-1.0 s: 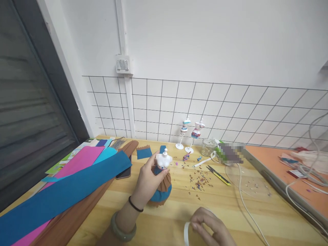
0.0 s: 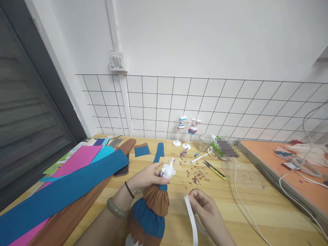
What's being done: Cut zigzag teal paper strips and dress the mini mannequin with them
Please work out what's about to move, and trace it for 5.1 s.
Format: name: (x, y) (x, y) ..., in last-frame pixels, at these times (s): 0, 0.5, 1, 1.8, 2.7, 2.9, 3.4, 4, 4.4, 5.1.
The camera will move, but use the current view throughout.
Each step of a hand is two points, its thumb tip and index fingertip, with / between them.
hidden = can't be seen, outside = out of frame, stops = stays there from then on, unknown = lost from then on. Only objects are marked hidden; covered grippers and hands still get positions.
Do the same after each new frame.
mini mannequin in teal and brown skirt: (155, 202) (154, 202) (157, 206) (161, 213) (154, 207) (154, 208) (154, 208) (154, 208) (155, 209) (150, 206)

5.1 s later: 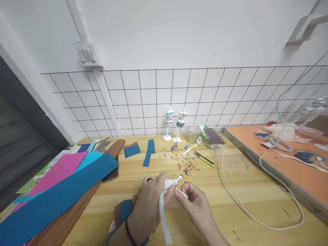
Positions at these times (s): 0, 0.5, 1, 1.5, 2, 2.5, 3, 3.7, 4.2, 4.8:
mini mannequin in teal and brown skirt: (142, 207) (147, 213) (147, 213) (151, 217) (153, 218) (155, 219) (154, 219) (152, 228) (153, 231) (151, 215)
left hand: (171, 185)/(171, 186) (177, 187)/(172, 185) (173, 185)/(171, 187) (171, 181)/(170, 187) (171, 181)/(171, 182) (173, 182)/(172, 184) (173, 181)/(173, 186) (171, 189)/(176, 178) (173, 197)/(175, 173) (170, 202)/(182, 202)
right hand: (176, 189)/(186, 200) (176, 189)/(184, 200) (176, 190)/(183, 201) (177, 192)/(180, 201) (176, 192)/(179, 199) (177, 197)/(175, 195) (178, 196)/(174, 196) (174, 209)/(175, 183) (174, 217)/(170, 194) (176, 195)/(178, 184)

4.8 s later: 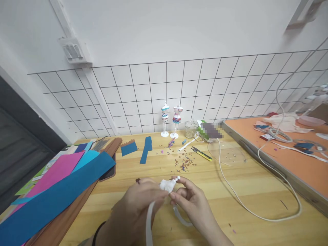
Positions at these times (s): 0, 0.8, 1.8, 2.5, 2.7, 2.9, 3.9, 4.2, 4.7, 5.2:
mini mannequin in teal and brown skirt: (143, 213) (138, 204) (122, 198) (116, 203) (113, 204) (111, 205) (128, 215) (128, 210) (132, 219) (135, 222)
roll of white double-sided tape: (182, 214) (180, 211) (171, 206) (171, 206) (171, 206) (166, 209) (176, 211) (175, 222) (175, 210) (176, 213)
left hand: (161, 200)/(174, 199) (162, 192)/(170, 182) (149, 189)/(158, 186) (138, 188)/(148, 182) (137, 189)/(146, 182) (137, 190)/(146, 183) (147, 190)/(151, 180) (145, 187)/(152, 178) (149, 193)/(153, 183) (153, 194)/(153, 183)
right hand: (170, 192)/(173, 181) (168, 194)/(170, 181) (160, 194)/(160, 187) unknown

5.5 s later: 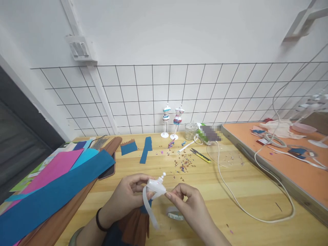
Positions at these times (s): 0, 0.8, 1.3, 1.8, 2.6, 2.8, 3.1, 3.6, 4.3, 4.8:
mini mannequin in teal and brown skirt: (136, 220) (139, 212) (141, 210) (141, 205) (137, 197) (138, 200) (137, 211) (133, 220) (131, 222) (129, 223)
roll of white double-sided tape: (175, 213) (176, 217) (179, 218) (181, 217) (178, 221) (179, 216) (177, 210) (173, 209) (167, 206) (171, 215)
left hand: (154, 194)/(154, 182) (159, 187)/(158, 162) (157, 174)/(161, 176) (175, 221)/(178, 224) (158, 186)/(160, 181) (158, 187)/(159, 183) (162, 194)/(160, 188) (156, 199)/(151, 185) (156, 206)/(153, 191) (156, 210)/(154, 196)
right hand: (168, 192)/(174, 204) (172, 198)/(165, 196) (174, 194)/(168, 196) (175, 191)/(170, 192) (170, 193)/(164, 187) (169, 190)/(166, 187) (165, 190)/(168, 184) (163, 193)/(163, 199) (162, 197)/(168, 187) (161, 200)/(163, 183)

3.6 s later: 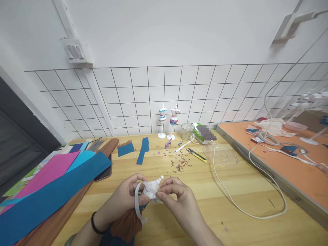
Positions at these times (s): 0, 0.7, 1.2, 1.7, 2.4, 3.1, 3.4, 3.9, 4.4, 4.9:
mini mannequin in teal and brown skirt: (128, 220) (126, 223) (124, 224) (120, 223) (125, 217) (123, 204) (122, 203) (123, 199) (121, 203) (116, 205)
roll of white double-sided tape: (167, 208) (162, 206) (166, 214) (147, 216) (151, 212) (147, 213) (146, 213) (152, 211) (150, 210) (149, 210)
left hand: (151, 199)/(146, 186) (151, 206)/(149, 191) (151, 209)/(149, 196) (146, 200)/(145, 190) (148, 184)/(148, 180) (152, 215)/(162, 217) (148, 188)/(147, 168) (149, 189)/(148, 166) (145, 189)/(145, 171) (140, 185)/(142, 176)
right hand: (159, 192)/(158, 199) (158, 197)/(163, 187) (157, 200)/(159, 183) (157, 203)/(152, 188) (157, 193)/(156, 196) (155, 190)/(154, 192) (154, 192)/(150, 193) (154, 193)/(149, 187) (154, 190)/(156, 181) (152, 198)/(155, 207)

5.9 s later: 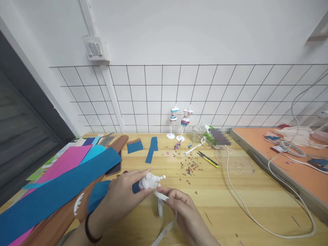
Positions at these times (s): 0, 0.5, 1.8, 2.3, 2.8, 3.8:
mini mannequin in teal and brown skirt: (116, 195) (113, 197) (110, 211) (111, 198) (110, 195) (110, 193)
roll of white double-sided tape: (160, 206) (153, 219) (155, 223) (154, 214) stops
yellow and black thread snips: (209, 160) (209, 160) (209, 160) (209, 160) (200, 165) (163, 188)
left hand: (149, 187)/(152, 172) (149, 185)/(151, 172) (150, 198)/(151, 183) (150, 188)/(152, 177) (151, 181)/(150, 182) (153, 184)/(153, 183)
right hand: (168, 199)/(172, 207) (173, 206)/(175, 215) (177, 206)/(178, 214) (194, 185)/(192, 184) unknown

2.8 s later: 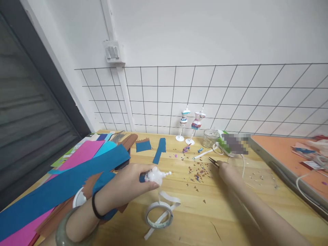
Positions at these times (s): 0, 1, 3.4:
mini mannequin in teal and brown skirt: (119, 190) (119, 189) (152, 228)
yellow and black thread snips: (210, 173) (171, 191) (179, 165)
left hand: (158, 182)/(157, 183) (160, 185)/(160, 185) (173, 203)/(176, 212)

